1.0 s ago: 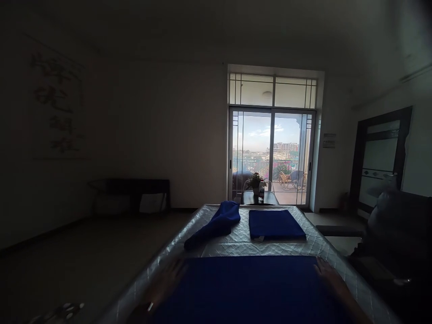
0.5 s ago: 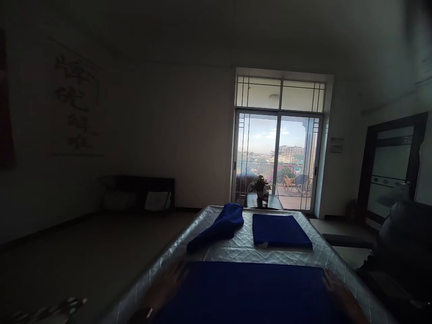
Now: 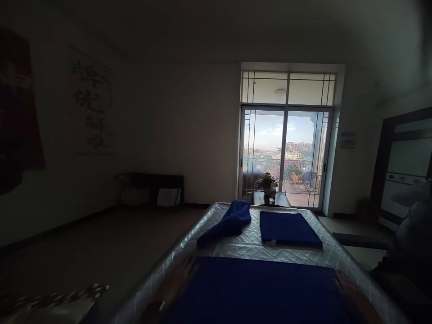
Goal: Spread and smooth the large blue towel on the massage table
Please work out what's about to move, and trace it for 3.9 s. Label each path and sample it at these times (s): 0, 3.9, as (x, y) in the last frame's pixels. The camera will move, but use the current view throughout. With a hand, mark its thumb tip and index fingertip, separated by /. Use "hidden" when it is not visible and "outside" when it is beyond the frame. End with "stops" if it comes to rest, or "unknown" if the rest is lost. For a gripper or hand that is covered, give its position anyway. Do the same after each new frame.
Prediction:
left hand: (196, 268)/(196, 257) (205, 265)/(201, 253)

